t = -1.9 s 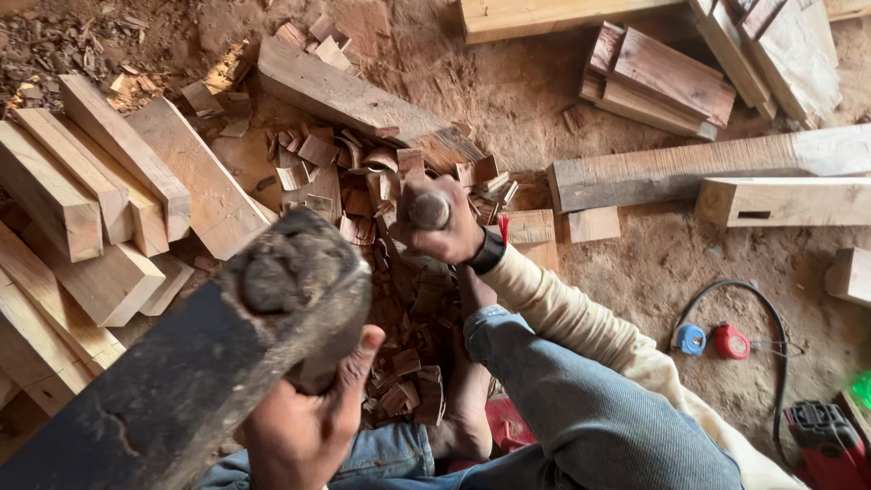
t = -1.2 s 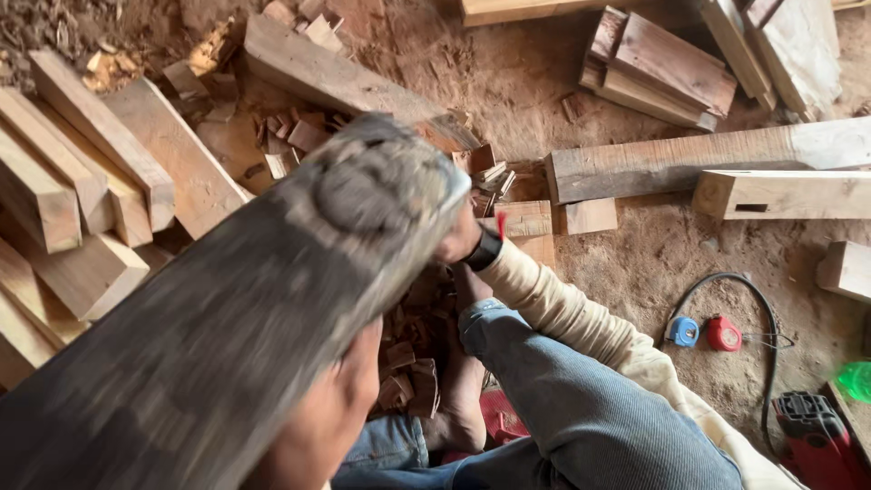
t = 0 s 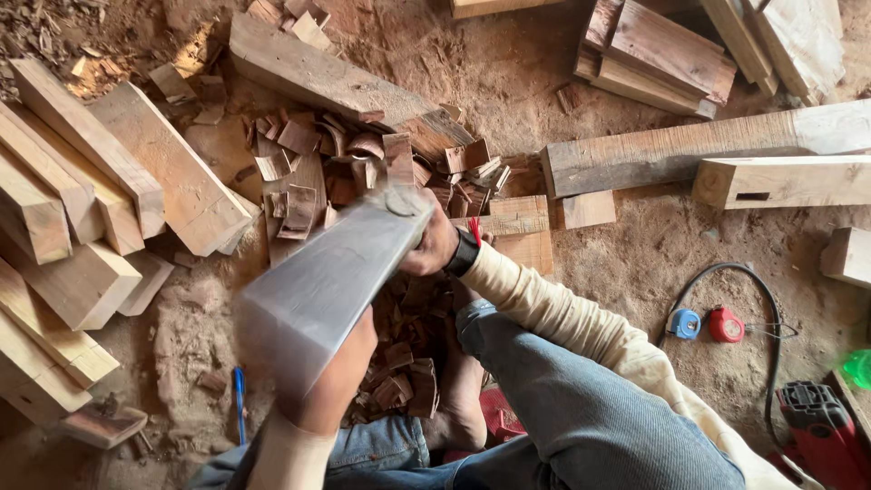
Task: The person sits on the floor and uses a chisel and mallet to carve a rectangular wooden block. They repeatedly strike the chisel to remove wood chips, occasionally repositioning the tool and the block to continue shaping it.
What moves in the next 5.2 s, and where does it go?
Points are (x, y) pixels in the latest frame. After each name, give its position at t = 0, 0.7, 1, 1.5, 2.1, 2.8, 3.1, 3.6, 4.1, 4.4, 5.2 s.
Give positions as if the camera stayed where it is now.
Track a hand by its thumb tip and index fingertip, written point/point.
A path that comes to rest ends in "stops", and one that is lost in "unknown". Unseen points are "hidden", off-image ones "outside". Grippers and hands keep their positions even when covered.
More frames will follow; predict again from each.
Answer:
steel adze hammer with wooden handle: (333, 279) (282, 292) (375, 258) (173, 357) (307, 301) (210, 408) (192, 408) (186, 413) (163, 397) (200, 301) (227, 253)
wide metal chisel: hidden hidden hidden (419, 200) (441, 198) (410, 178) (430, 153) (393, 155) (398, 176) (416, 192) (417, 204)
left hand: (366, 286)/(348, 273) (367, 313)/(343, 282) (400, 285)/(387, 265) (342, 332)/(320, 304) (379, 311)/(349, 285) (299, 337)/(285, 365) (287, 327)/(271, 350) (287, 331)/(262, 351) (292, 329)/(240, 308) (362, 254)/(345, 246) (380, 272)/(355, 223)
right hand: (395, 259)/(408, 186) (396, 251)/(395, 190) (400, 259)/(394, 200) (399, 225)/(402, 217) (418, 222)/(409, 188) (376, 186)/(388, 176) (388, 154)/(402, 152) (358, 163)/(368, 154) (375, 200)/(374, 183) (377, 210)/(380, 175) (386, 228)/(381, 164)

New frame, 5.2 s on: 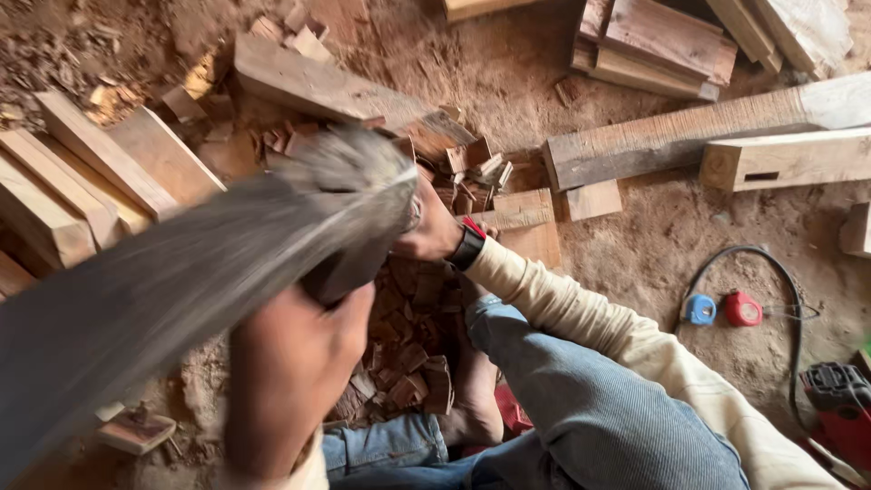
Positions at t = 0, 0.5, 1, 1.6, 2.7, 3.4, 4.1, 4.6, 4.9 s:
steel adze hammer with wooden handle: (218, 272) (286, 260) (242, 393) (265, 404) (230, 294) (266, 292) (229, 410) (215, 417) (220, 415)
wide metal chisel: (410, 212) (382, 191) (343, 161) (359, 188) (415, 231) (418, 135) (498, 200) (412, 165) (385, 181)
rectangular wooden block with tenon: (490, 214) (490, 214) (490, 214) (490, 214) (490, 214) (490, 214) (464, 227) (435, 226) (435, 226)
left hand: (365, 280)/(338, 235) (364, 282)/(342, 251) (335, 307)/(313, 309) (338, 313)/(322, 318) (357, 309)/(333, 280) (385, 293)/(370, 260) (321, 323)/(301, 336) (286, 337)/(250, 345) (289, 336)/(253, 344)
right hand: (381, 238)/(372, 177) (370, 237)/(348, 207) (320, 193)/(345, 171) (363, 220)/(353, 193) (398, 261)/(389, 194) (407, 133)/(407, 130) (455, 242)/(443, 210) (415, 193)/(423, 158) (393, 209)/(390, 186)

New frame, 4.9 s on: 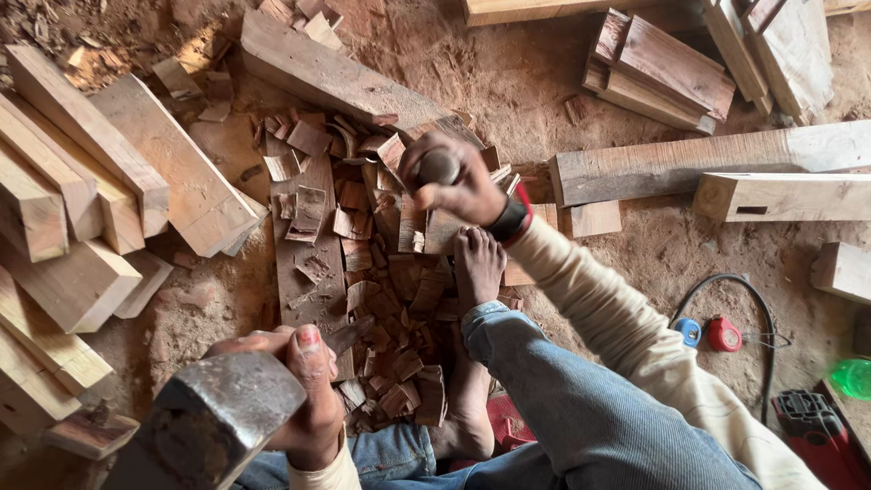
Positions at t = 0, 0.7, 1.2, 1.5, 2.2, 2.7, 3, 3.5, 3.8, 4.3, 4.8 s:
steel adze hammer with wooden handle: (220, 415) (212, 422) (218, 423) (134, 453) (357, 325) (402, 350) (411, 347) (388, 287) (376, 219) (405, 214) (393, 208)
wide metal chisel: (437, 170) (414, 186) (401, 196) (385, 226) (480, 127) (485, 137) (495, 134) stops
rectangular wooden block with tenon: (476, 226) (476, 226) (476, 226) (476, 226) (476, 226) (476, 226) (465, 218) (471, 216) (473, 204) stops
left hand: (301, 329)/(263, 335) (300, 334)/(257, 337) (341, 339)/(299, 316) (335, 324)/(314, 315) (382, 394)/(367, 378) (424, 398)/(398, 390) (418, 415)/(392, 401) (384, 371)/(386, 382) (385, 298)/(402, 297) (418, 297)/(401, 280) (410, 286)/(414, 310)
right hand: (417, 201)/(413, 175) (378, 209)/(394, 195) (376, 219)/(386, 183) (377, 249)/(373, 204) (441, 115)/(449, 116) (439, 175)/(442, 147) (452, 229)/(451, 190) (444, 241)/(458, 202) (448, 236)/(456, 192) (446, 243)/(456, 196) (450, 246)/(461, 203)

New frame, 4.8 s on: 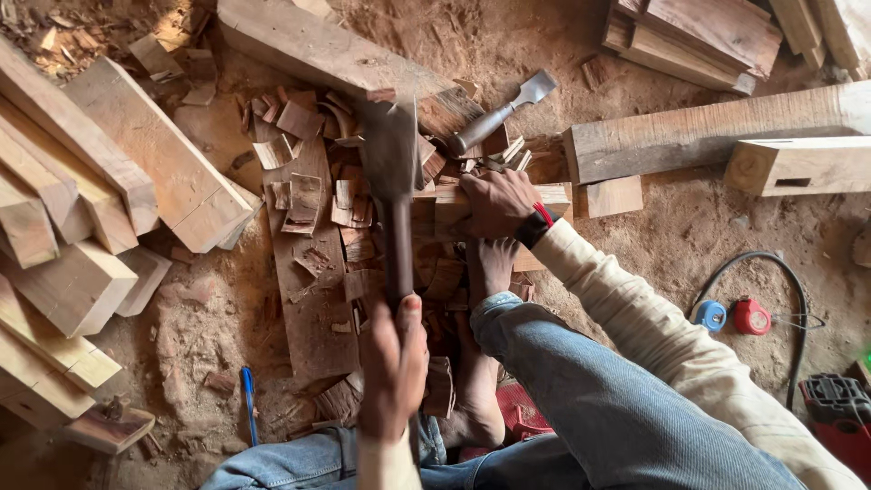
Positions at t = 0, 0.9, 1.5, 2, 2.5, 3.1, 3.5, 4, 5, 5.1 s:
steel adze hammer with wooden handle: (395, 204) (327, 164) (336, 158) (273, 146) (279, 145) (277, 144) (366, 188) (402, 237) (339, 143) (345, 139)
left hand: (416, 291)/(421, 314) (370, 320)/(388, 307) (372, 316)/(388, 306) (343, 329)/(359, 310) (345, 329)/(361, 311) (332, 321)/(352, 303) (387, 288)/(405, 292) (406, 303)/(409, 327) (365, 309)/(386, 297) (376, 300)/(391, 297)

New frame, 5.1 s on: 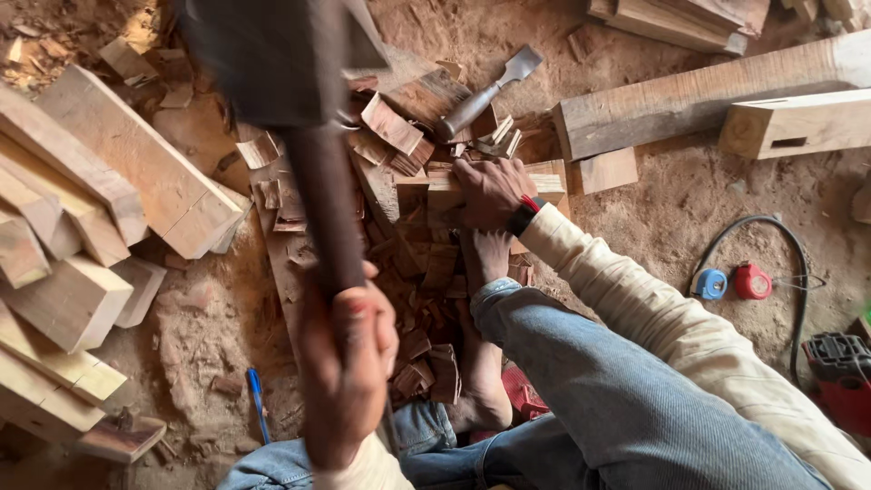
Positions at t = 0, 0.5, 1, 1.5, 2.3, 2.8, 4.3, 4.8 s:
steel adze hammer with wooden handle: (310, 136) (250, 143) (291, 145) (361, 167) (343, 166) (306, 151) (352, 253) (351, 253)
left hand: (356, 304)/(375, 297) (325, 316)/(350, 299) (337, 312)/(362, 293) (383, 291)/(405, 292) (378, 288)/(400, 290) (354, 304)/(371, 298) (370, 306)/(386, 316) (368, 304)/(384, 314)
right hand: (446, 218)/(460, 175) (445, 222)/(464, 172) (445, 221)/(463, 171) (446, 218)/(460, 163) (445, 218)/(463, 167) (444, 218)/(465, 171) (421, 168)/(423, 147) (419, 183)/(410, 183)

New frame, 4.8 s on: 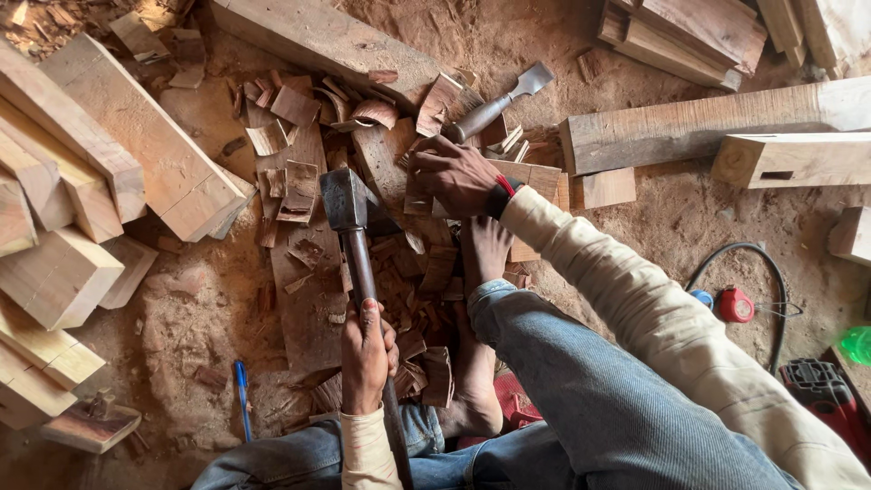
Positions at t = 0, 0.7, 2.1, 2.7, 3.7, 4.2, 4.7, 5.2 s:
steel adze hammer with wooden handle: (357, 252) (357, 252) (351, 170) (388, 185) (387, 189) (375, 171) (375, 176) (384, 180)
left hand: (370, 304)/(385, 315) (371, 302)/(386, 313) (383, 299)/(402, 299) (404, 285)/(417, 299) (405, 295)/(419, 312) (399, 301)/(412, 305) (399, 303)/(410, 307) (406, 299)/(418, 304)
right hand: (428, 188)/(419, 187) (433, 160)/(431, 154) (448, 229)/(462, 177) (449, 228)/(462, 176) (447, 228)/(461, 171) (448, 229)/(463, 170) (451, 223)/(465, 170) (451, 222)/(470, 175)

